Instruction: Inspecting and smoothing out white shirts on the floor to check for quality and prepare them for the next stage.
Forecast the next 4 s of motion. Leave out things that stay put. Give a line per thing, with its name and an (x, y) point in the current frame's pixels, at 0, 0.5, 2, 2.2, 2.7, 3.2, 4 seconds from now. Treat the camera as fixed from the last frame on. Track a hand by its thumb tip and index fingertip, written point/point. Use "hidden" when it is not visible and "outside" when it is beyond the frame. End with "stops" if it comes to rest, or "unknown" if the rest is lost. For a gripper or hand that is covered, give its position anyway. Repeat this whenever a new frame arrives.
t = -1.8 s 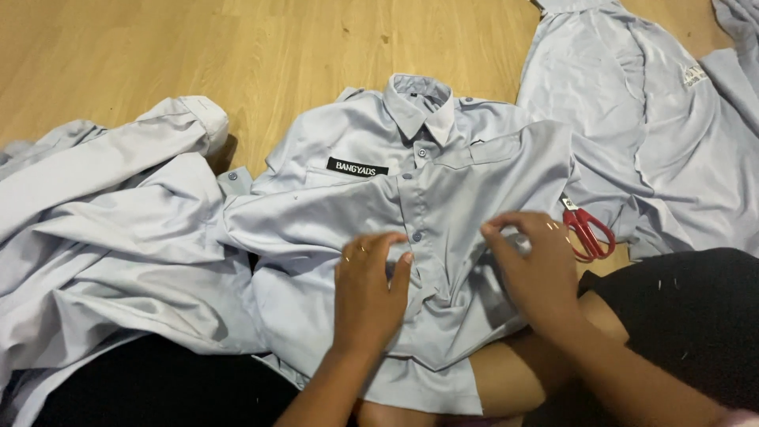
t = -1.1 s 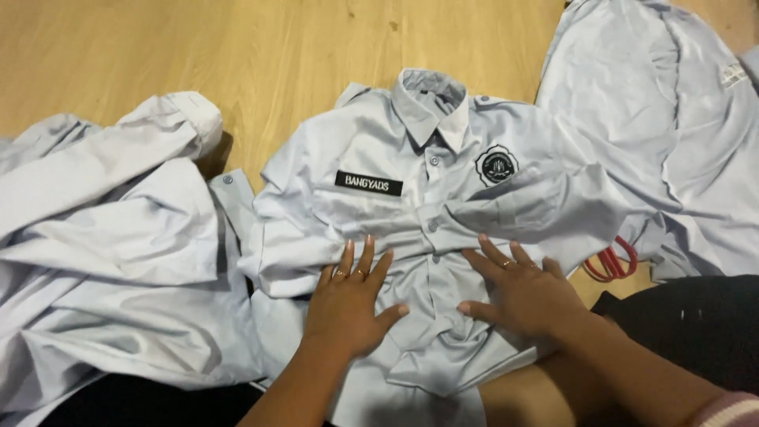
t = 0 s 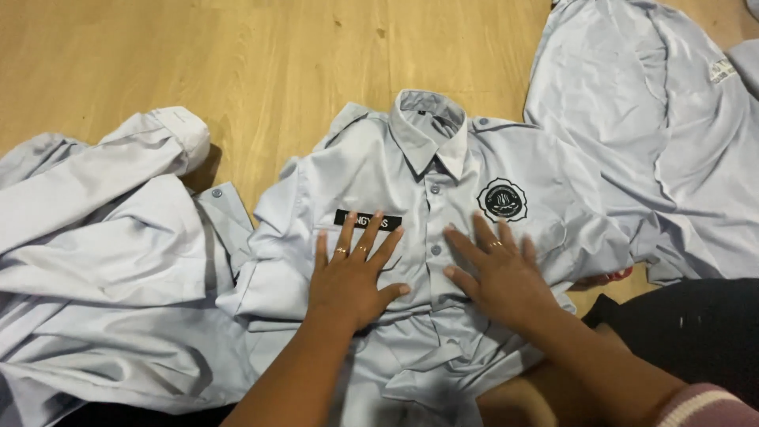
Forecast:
pale uniform shirt with black name tag and round badge: (429, 255) (430, 257) (416, 259) (415, 262) (412, 263) (417, 254) (409, 259)
left hand: (410, 285)/(399, 231) (419, 295)/(388, 233) (292, 272)/(278, 283) (284, 223)/(255, 211) (263, 246)/(208, 204) (194, 178)/(169, 187) (207, 220)/(220, 257)
right hand: (447, 273)/(447, 233) (449, 281)/(459, 234) (525, 252)/(531, 261) (546, 225)/(559, 214) (579, 222)/(590, 205) (646, 147)/(666, 155) (583, 220)/(614, 240)

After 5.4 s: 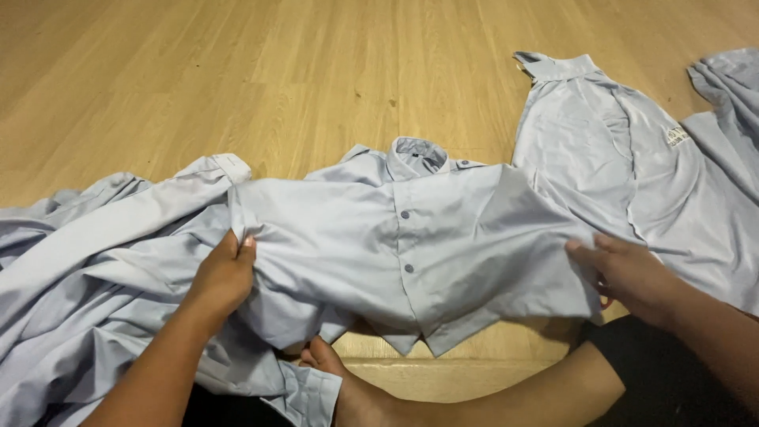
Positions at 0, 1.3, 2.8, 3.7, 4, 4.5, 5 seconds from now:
pale uniform shirt with black name tag and round badge: (409, 255) (406, 259) (427, 300) (430, 289) (427, 294) (427, 285) (428, 311)
left hand: (249, 237)/(254, 244) (365, 336)/(373, 336) (400, 283)/(396, 247) (390, 226)/(379, 209) (369, 228)/(373, 219) (436, 208)/(409, 215) (404, 239)/(399, 248)
right hand: (568, 243)/(570, 247) (462, 361)/(447, 325) (464, 297)/(461, 278) (472, 227)/(471, 197) (470, 225)/(474, 207) (461, 235)/(455, 213) (477, 270)/(473, 249)

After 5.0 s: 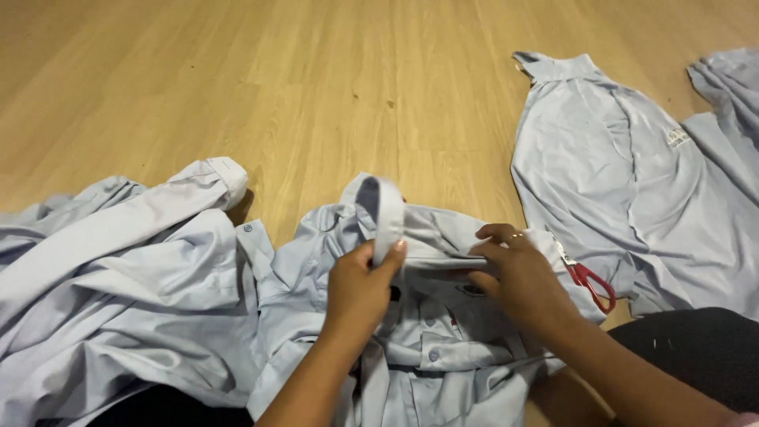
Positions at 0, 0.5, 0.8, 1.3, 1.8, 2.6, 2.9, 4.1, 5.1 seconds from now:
pale uniform shirt with black name tag and round badge: (427, 320) (414, 330) (406, 331) (405, 337) (402, 339) (404, 345) (393, 342) stops
left hand: (402, 248)/(397, 256) (419, 312)/(415, 269) (346, 289)/(353, 279) (409, 299)/(406, 276) (351, 333)/(307, 337) (415, 294)/(419, 305) (359, 273)/(348, 270) (370, 246)/(372, 273) (331, 248)/(308, 296)
right hand: (476, 278)/(472, 256) (447, 301)/(441, 278) (462, 294)/(468, 281) (433, 291)/(447, 298) (475, 297)/(469, 281) (469, 317)/(432, 278) (471, 299)/(456, 269) (443, 278)/(437, 281) (447, 285)/(440, 270)

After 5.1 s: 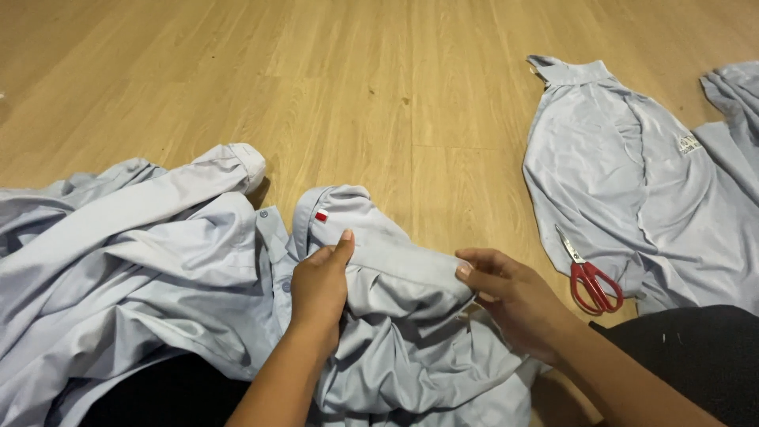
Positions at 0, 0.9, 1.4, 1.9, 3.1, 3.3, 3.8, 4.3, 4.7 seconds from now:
pale uniform shirt with black name tag and round badge: (406, 326) (416, 331) (406, 327) (418, 331) (420, 336) (426, 339) (419, 333) (415, 329) (409, 328)
left hand: (349, 233)/(326, 277) (416, 274)/(398, 282) (383, 260)/(381, 255) (395, 285)/(415, 264) (414, 271)/(422, 256) (442, 300)/(431, 307) (435, 268)/(385, 235) (405, 270)/(371, 249) (378, 274)/(383, 279)
right hand: (461, 271)/(453, 259) (436, 265)/(453, 270) (468, 258)/(454, 292) (477, 264)/(454, 265) (480, 296)/(489, 301) (497, 283)/(491, 294) (461, 266)/(489, 294) (454, 271)/(439, 292) (468, 273)/(464, 299)

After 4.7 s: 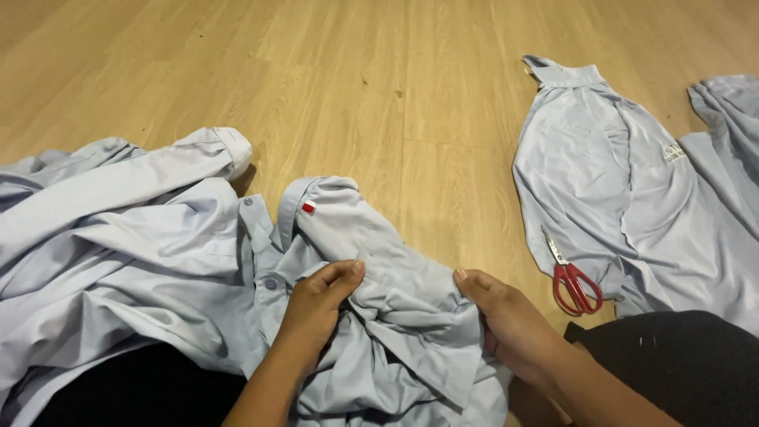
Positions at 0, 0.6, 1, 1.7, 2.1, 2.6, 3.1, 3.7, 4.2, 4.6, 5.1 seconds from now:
pale uniform shirt with black name tag and round badge: (391, 323) (390, 327) (388, 327) (389, 324) (397, 324) (402, 321) (393, 320) (403, 317) (399, 306) (401, 310) (387, 291)
left hand: (362, 267)/(368, 273) (386, 275)/(381, 271) (363, 266)/(377, 278) (370, 258)/(362, 294) (399, 283)/(392, 298) (389, 300)/(382, 279) (343, 281)/(344, 270) (360, 311)/(396, 268) (350, 248)/(336, 260) (408, 270)/(377, 243) (454, 336)/(481, 302)
right hand: (453, 271)/(448, 296) (452, 298)/(442, 315) (451, 296)/(439, 312) (440, 313)/(446, 319) (474, 268)/(461, 268) (518, 261)/(502, 244) (445, 263)/(441, 253) (434, 280)/(423, 276) (463, 246)/(478, 226) (445, 291)/(428, 270) (435, 259)/(442, 242)

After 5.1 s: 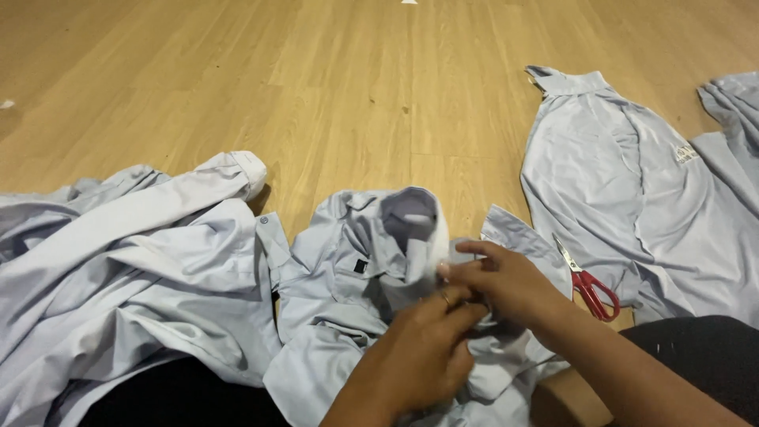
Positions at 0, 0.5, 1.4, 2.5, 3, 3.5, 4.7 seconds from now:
pale uniform shirt with black name tag and round badge: (397, 302) (423, 316) (415, 314) (416, 325) stops
left hand: (464, 345)/(490, 310) (382, 271)/(413, 207) (351, 248)/(327, 254) (374, 256)/(372, 242) (396, 289)/(402, 257) (388, 255)/(390, 247) (415, 266)/(406, 269)
right hand: (443, 269)/(450, 252) (476, 293)/(452, 285) (498, 253)/(516, 263) (500, 303)/(472, 263) (461, 285)/(467, 268) (476, 273)/(452, 242) (435, 266)/(450, 259)

